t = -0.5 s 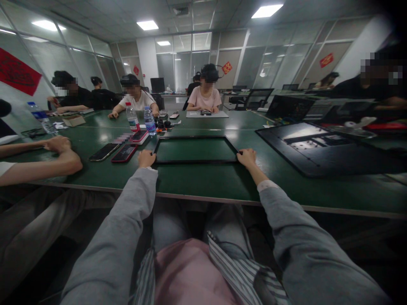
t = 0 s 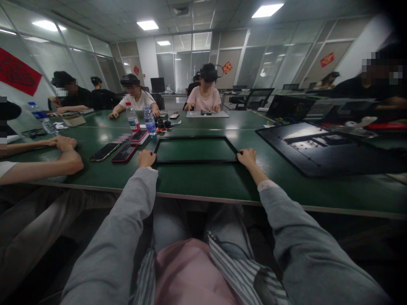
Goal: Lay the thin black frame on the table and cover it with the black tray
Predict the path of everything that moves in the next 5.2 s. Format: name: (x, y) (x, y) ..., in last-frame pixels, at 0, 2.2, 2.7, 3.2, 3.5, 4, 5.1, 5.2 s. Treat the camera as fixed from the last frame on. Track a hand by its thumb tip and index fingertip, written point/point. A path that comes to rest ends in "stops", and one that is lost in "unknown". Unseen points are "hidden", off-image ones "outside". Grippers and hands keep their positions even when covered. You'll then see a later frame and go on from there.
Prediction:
thin black rectangular frame: (196, 149) (201, 133) (193, 112) (201, 106) (198, 127) (196, 138) (194, 142) (194, 142)
black tray: (324, 147) hidden (276, 140) (222, 142) (194, 143) stops
left hand: (155, 154)/(154, 154) (168, 151)/(163, 151) (162, 144)/(159, 147) (162, 144)/(157, 145) (165, 151)/(160, 149) (168, 157)/(163, 155) (151, 152)/(149, 148) (151, 151)/(149, 148)

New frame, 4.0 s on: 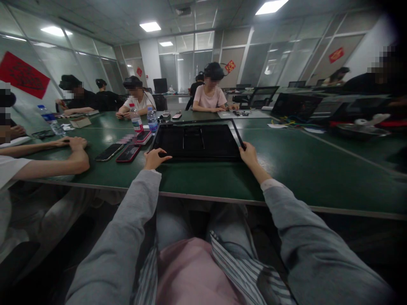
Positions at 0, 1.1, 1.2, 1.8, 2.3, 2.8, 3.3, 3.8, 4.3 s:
left hand: (170, 157)/(165, 155) (154, 152)/(152, 148) (154, 152)/(151, 148) (154, 152)/(152, 150) (153, 152)/(150, 152) (153, 152)/(151, 152) (153, 152)/(151, 152) (153, 152)/(150, 151) (159, 150)/(155, 145)

